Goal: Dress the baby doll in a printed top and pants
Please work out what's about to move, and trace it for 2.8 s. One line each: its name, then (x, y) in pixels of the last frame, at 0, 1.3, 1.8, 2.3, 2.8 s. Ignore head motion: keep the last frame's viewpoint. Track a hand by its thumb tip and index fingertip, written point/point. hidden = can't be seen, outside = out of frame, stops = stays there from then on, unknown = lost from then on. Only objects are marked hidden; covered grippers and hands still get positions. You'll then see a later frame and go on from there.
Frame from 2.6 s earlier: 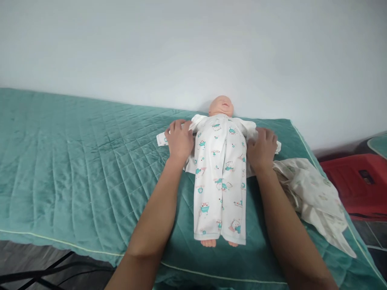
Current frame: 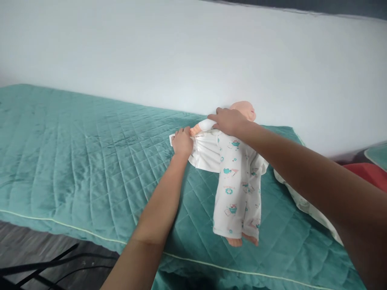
baby doll in printed pants: (239, 168) (228, 169) (227, 169) (223, 172) (218, 170)
white printed baby top: (204, 151) (199, 152) (255, 158) (255, 160) (252, 156)
left hand: (188, 134)/(192, 129) (193, 134)/(192, 125) (244, 130)/(246, 130) (253, 140)/(250, 137) (247, 140)/(249, 134)
right hand: (216, 125)/(212, 120) (260, 141)/(257, 131) (259, 137)/(258, 132) (258, 138)/(259, 135) (263, 138)/(263, 137)

